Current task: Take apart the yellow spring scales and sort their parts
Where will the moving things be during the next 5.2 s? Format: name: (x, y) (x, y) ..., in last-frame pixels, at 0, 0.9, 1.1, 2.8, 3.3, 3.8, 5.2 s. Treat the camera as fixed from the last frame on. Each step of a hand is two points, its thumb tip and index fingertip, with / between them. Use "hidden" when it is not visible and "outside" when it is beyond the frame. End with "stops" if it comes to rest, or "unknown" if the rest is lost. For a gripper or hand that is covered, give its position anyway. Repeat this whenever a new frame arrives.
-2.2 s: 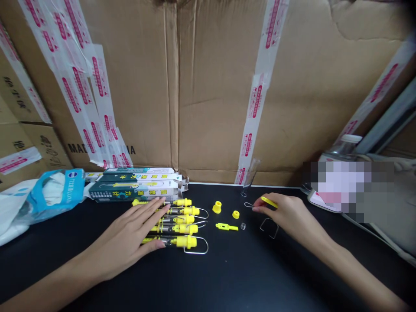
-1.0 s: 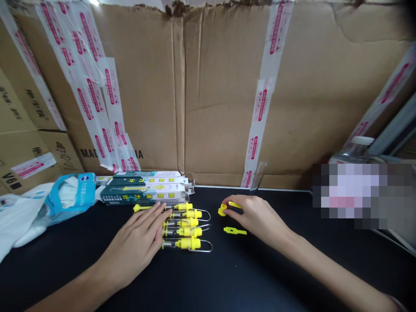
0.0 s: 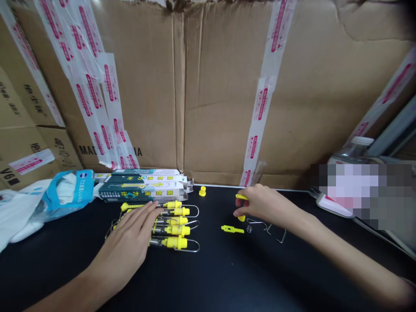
yellow rod with spring: (242, 197) (229, 207) (230, 214) hidden hidden (216, 291) (221, 228)
small yellow nut: (241, 217) (201, 211) stops
flat yellow slotted stem: (232, 229) (232, 229) (227, 230) (217, 232) stops
yellow ring end cap: hidden hidden hidden hidden (191, 283) (198, 255) hidden
left hand: (141, 229)/(162, 212) (172, 247)/(182, 223) (173, 249)/(183, 223) unknown
right hand: (236, 206)/(239, 203) (223, 225)/(225, 220) (232, 232)/(230, 231) unknown

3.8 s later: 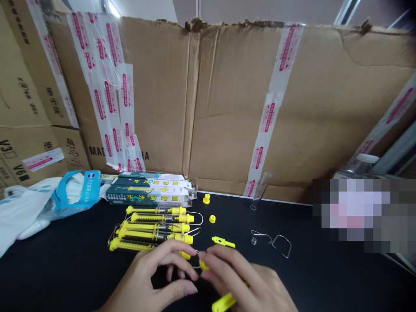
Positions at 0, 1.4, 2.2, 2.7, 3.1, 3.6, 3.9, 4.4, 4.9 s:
yellow rod with spring: (225, 302) (227, 237) (241, 208) (243, 201) (233, 210) (233, 206) (234, 203) (231, 206) (231, 207)
yellow ring end cap: (204, 263) hidden (225, 222) stops
left hand: (193, 282)/(194, 260) (186, 275)/(191, 271) (181, 274)/(189, 275) (180, 274)/(189, 279) (179, 275)/(189, 285) (177, 266)/(187, 275) (177, 267)/(189, 280) (178, 268)/(190, 281) (176, 254)/(188, 232)
right hand: (213, 272)/(200, 255) (226, 234)/(213, 214) (247, 218)/(235, 196) (256, 211)/(244, 199) (249, 218)/(234, 208) (249, 215)/(244, 209) (254, 211)/(244, 202) (242, 213)/(240, 205) (245, 209)/(240, 206)

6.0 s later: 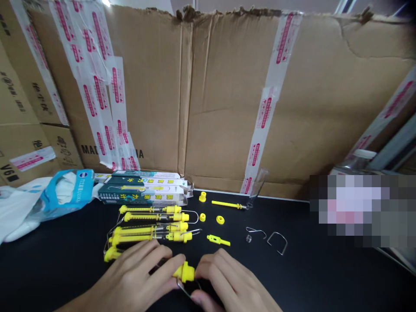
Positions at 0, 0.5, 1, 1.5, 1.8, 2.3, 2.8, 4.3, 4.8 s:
yellow spring scale: (155, 264) (162, 274) (181, 254) (188, 258) (180, 271) (182, 263) (172, 281) (227, 245) (210, 249)
yellow spring scale: (151, 237) (153, 245) (171, 237) (185, 245) (184, 250) (185, 247) (182, 251) (175, 245) (135, 247)
yellow spring scale: (151, 230) (151, 231) (164, 230) (168, 235) (166, 236) (166, 236) (166, 236) (165, 232) (130, 238)
yellow spring scale: (157, 217) (157, 217) (158, 223) (164, 227) (164, 227) (164, 227) (164, 227) (162, 224) (139, 224)
yellow spring scale: (151, 210) (151, 210) (150, 217) (154, 223) (154, 223) (154, 223) (154, 223) (147, 223) (127, 219)
small yellow nut: (190, 274) (199, 274) (228, 238) (238, 236) (230, 241) (233, 239) (224, 247) (267, 216) (250, 223)
left hand: (179, 276)/(185, 261) (185, 297)/(183, 261) (160, 263)/(176, 245) (130, 272)/(154, 259) (128, 279)/(154, 262) (117, 290)/(151, 268) (123, 284)/(148, 267) (163, 254)/(190, 230) (140, 259)/(164, 224)
right hand: (196, 290)/(195, 283) (197, 281)/(195, 278) (228, 235)/(221, 238) (235, 235)/(231, 234) (228, 237)/(224, 239) (231, 237)/(226, 235) (223, 247)/(216, 241) (266, 217)/(256, 210) (250, 222)/(242, 218)

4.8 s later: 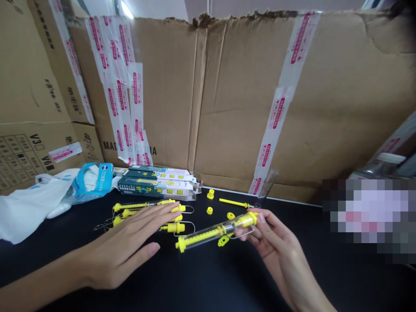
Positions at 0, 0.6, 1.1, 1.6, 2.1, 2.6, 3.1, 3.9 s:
yellow spring scale: (218, 232) (203, 233) (198, 242) (199, 245) (203, 251) (201, 252) (200, 250) (198, 245)
small yellow nut: (257, 218) (239, 238) (238, 247) (241, 252) (244, 261) (243, 260) (242, 255) (239, 250)
left hand: (156, 239)/(176, 212) (190, 234)/(197, 225) (188, 242)/(196, 241) (188, 247)/(194, 248) (190, 253)/(196, 251) (188, 251)/(192, 253) (189, 250)/(194, 251) (188, 245)/(192, 247)
right hand: (257, 215)/(249, 213) (238, 237)/(234, 236) (239, 244)/(244, 259) (245, 254)/(254, 271) (242, 260)/(249, 274) (245, 267)/(245, 269) (247, 258)/(249, 258) (236, 267)/(239, 257)

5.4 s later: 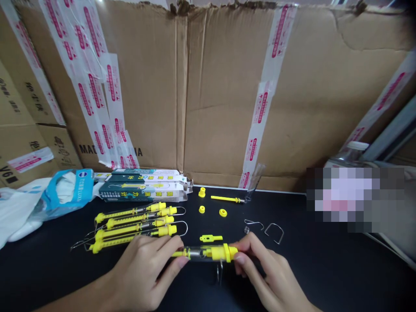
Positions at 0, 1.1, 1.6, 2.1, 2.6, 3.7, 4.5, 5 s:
yellow spring scale: (190, 253) (190, 251) (190, 251) (191, 249) (190, 248) (192, 255) (190, 244) (189, 242)
small yellow nut: (233, 253) (233, 249) (233, 250) (234, 248) (232, 247) (212, 220) (204, 213) (204, 213)
left hand: (181, 256)/(184, 257) (181, 252)/(182, 257) (180, 252)/(182, 258) (179, 251)/(182, 257) (180, 250)/(181, 254) (180, 256)/(183, 260) (182, 248)/(185, 244) (187, 251)/(185, 242)
right hand: (236, 255)/(234, 262) (233, 254)/(236, 244) (231, 255)/(226, 251) (235, 255)/(237, 251) (230, 253)/(226, 245) (220, 224)/(207, 220) (234, 223)/(222, 215) (218, 246)/(219, 253)

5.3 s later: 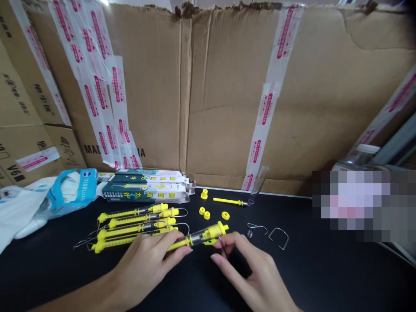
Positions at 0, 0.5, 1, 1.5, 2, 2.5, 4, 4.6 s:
left hand: (189, 248)/(185, 242) (187, 245)/(186, 240) (181, 240)/(187, 237) (178, 234)/(185, 236) (182, 243)/(188, 236) (189, 250)/(189, 240) (189, 250)/(186, 237) (176, 242)/(189, 236)
right hand: (217, 254)/(217, 251) (225, 250)/(223, 259) (228, 249)/(218, 226) (216, 259)/(224, 252) (221, 251)/(228, 263) (221, 253)/(235, 272) (236, 249)/(227, 253) (226, 244)/(226, 227)

